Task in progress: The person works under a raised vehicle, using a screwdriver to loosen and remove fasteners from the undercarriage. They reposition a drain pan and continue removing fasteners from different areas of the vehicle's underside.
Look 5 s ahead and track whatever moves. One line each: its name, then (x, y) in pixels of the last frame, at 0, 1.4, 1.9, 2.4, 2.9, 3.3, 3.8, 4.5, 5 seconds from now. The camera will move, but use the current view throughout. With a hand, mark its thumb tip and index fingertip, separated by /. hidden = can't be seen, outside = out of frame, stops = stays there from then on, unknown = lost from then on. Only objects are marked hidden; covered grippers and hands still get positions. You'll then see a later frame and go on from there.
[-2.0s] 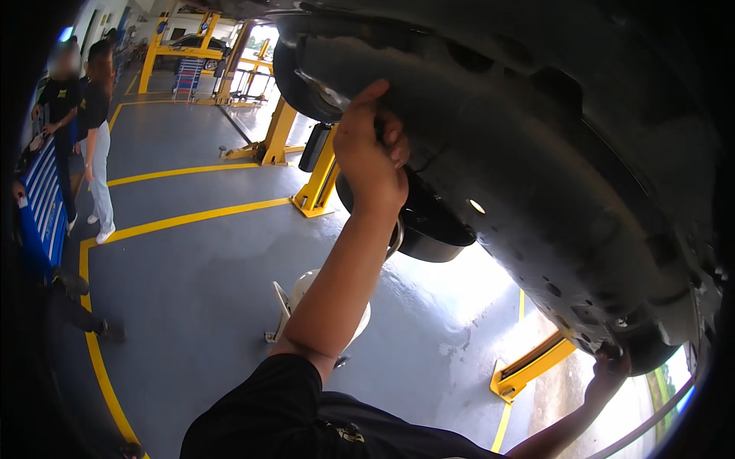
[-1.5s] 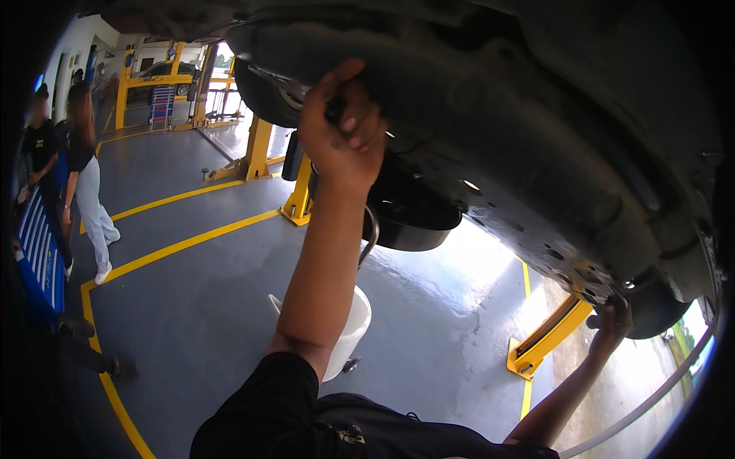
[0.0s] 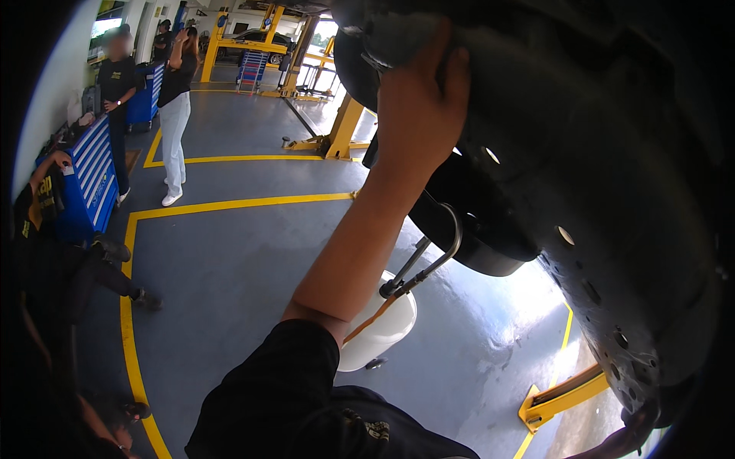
black plastic engine splash shield: (563, 178) (570, 198) (573, 181) (569, 174) (588, 182) (585, 181) (608, 197) (588, 170) (582, 169)
left hand: (456, 56)/(438, 29) (362, 85)/(376, 95) (367, 66)/(371, 88) (351, 65)/(361, 77) (615, 108)/(583, 32) (603, 104)/(594, 63) (584, 97)/(603, 70) (467, 92)/(444, 82) (352, 68)/(364, 78)
right hand: (647, 410)/(652, 400) (670, 382)/(679, 376) (659, 403)/(669, 395) unknown

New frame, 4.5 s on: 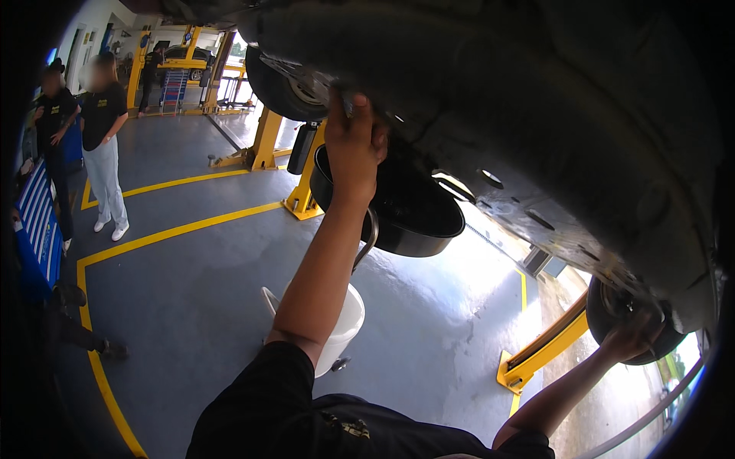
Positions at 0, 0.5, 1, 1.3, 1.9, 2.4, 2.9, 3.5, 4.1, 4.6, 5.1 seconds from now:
black plastic engine splash shield: (505, 143) (498, 144) (498, 134) (498, 136) (492, 151) (500, 161) (520, 172) (481, 162) (472, 221) stops
blue and black handled screwdriver: (649, 348) (652, 363) (651, 366) (651, 367) (649, 370) (644, 366) (638, 361) (607, 335) (566, 401) (410, 421) (462, 403)
handful of black plastic clips: hidden hidden hidden hidden hidden hidden hidden hidden (207, 183) (345, 421) (425, 392)
left hand: (363, 91)/(347, 83) (262, 81)/(274, 89) (257, 57)/(262, 73) (256, 42)/(257, 54) (248, 46)/(254, 54) (242, 48)/(253, 49) (244, 46)/(252, 52) (250, 51)/(252, 66) (196, 155)/(221, 159) (345, 411)/(353, 418) (420, 381)/(427, 382)
right hand: (648, 317)/(653, 312) (653, 324)/(657, 315) (657, 317)/(662, 313) (652, 311)/(657, 307) (652, 329)/(664, 322) (645, 320)/(658, 318) (641, 320)/(653, 319) (632, 324)/(643, 321) (563, 387)/(585, 383) (402, 420)/(396, 419) (457, 405)/(452, 402)

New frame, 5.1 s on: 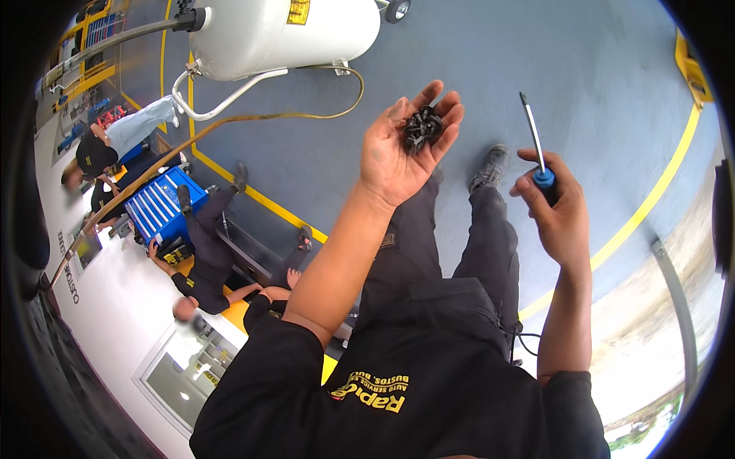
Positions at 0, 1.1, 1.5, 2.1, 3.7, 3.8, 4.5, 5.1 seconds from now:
blue and black handled screwdriver: (542, 170) outside (114, 27) hidden hidden hidden hidden hidden
handful of black plastic clips: (421, 127) outside hidden hidden hidden hidden hidden hidden
left hand: (401, 97)/(436, 88) outside (103, 85)/(160, 56) unknown
right hand: (519, 176)/(521, 152) outside (111, 42)/(103, 41) unknown

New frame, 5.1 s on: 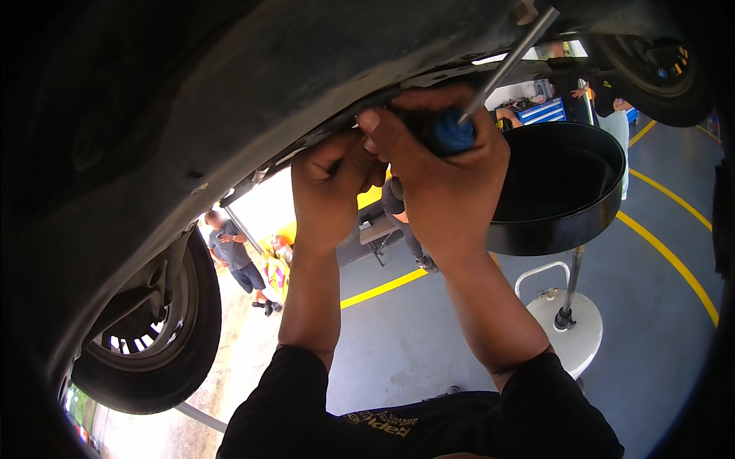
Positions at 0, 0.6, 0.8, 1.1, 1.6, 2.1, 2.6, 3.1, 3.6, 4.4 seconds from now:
black plastic engine splash shield: (396, 88) (406, 86) (402, 83) (384, 94) (377, 99) (385, 93) (381, 99) (375, 102) (380, 112) (424, 78)
blue and black handled screwdriver: (462, 122) (446, 134) (440, 143) (442, 145) (451, 140) (451, 141) (461, 144) (443, 159) (451, 149) (393, 122)
handful of black plastic clips: (334, 168) (346, 175) (334, 181) (281, 237) (282, 213) (278, 213) (280, 215) hidden hidden hidden
left hand: (369, 134)/(382, 151) (375, 149)/(379, 145) (363, 154)/(367, 147) (302, 189)/(281, 172) (297, 176)/(277, 160) (282, 171)/(262, 158) (284, 176)/(264, 165) (277, 179)/(256, 170) (286, 185)/(268, 174) (419, 169)/(406, 138)
right hand: (368, 121)/(393, 107) (380, 118)/(403, 104) (368, 127)/(390, 108) (376, 127)/(392, 111) (386, 115)/(404, 108) (383, 114)/(402, 103) (392, 110)/(415, 105) (384, 114)/(406, 109) (390, 110)/(412, 111) (383, 122)/(414, 105)

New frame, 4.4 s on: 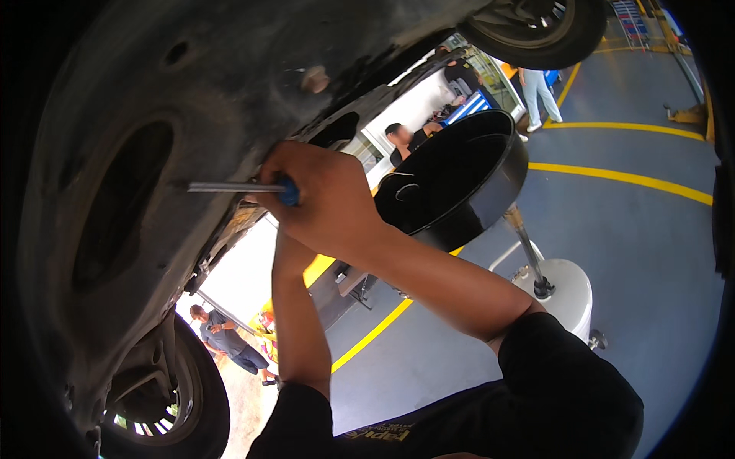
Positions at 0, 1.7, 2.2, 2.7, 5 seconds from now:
blue and black handled screwdriver: (280, 189) hidden hidden hidden (295, 159)

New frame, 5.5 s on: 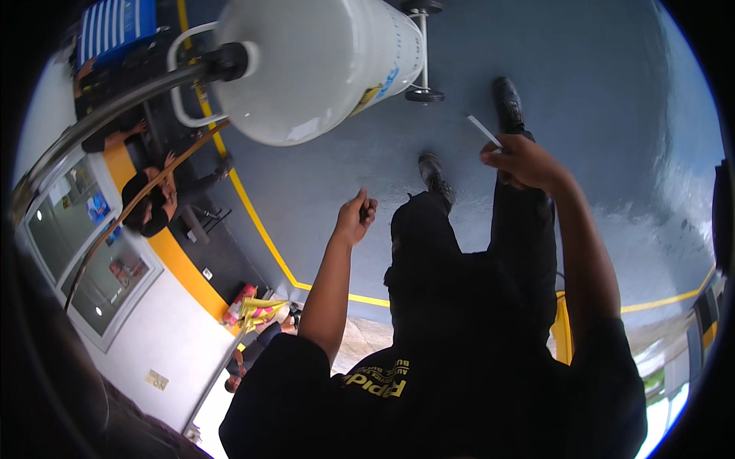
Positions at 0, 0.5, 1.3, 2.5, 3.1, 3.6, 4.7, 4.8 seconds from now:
blue and black handled screwdriver: (500, 146) (550, 175) (532, 172) (511, 171) (569, 115) (652, 101) hidden hidden
handful of black plastic clips: (364, 213) hidden hidden (426, 142) (489, 105) (605, 127) (118, 153) (66, 204)
left hand: (359, 187)/(362, 205) (401, 89)/(396, 88) (411, 95)/(406, 90) (423, 125)/(429, 133) (440, 58)/(496, 35) (567, 42)/(622, 31) (95, 95)/(86, 88) (56, 104)/(45, 113)
right hand: (483, 157)/(487, 159) (536, 171)/(538, 177) (522, 172)/(524, 177) (501, 170)/(502, 176) (538, 121)/(539, 98) (623, 141)/(625, 88) unknown

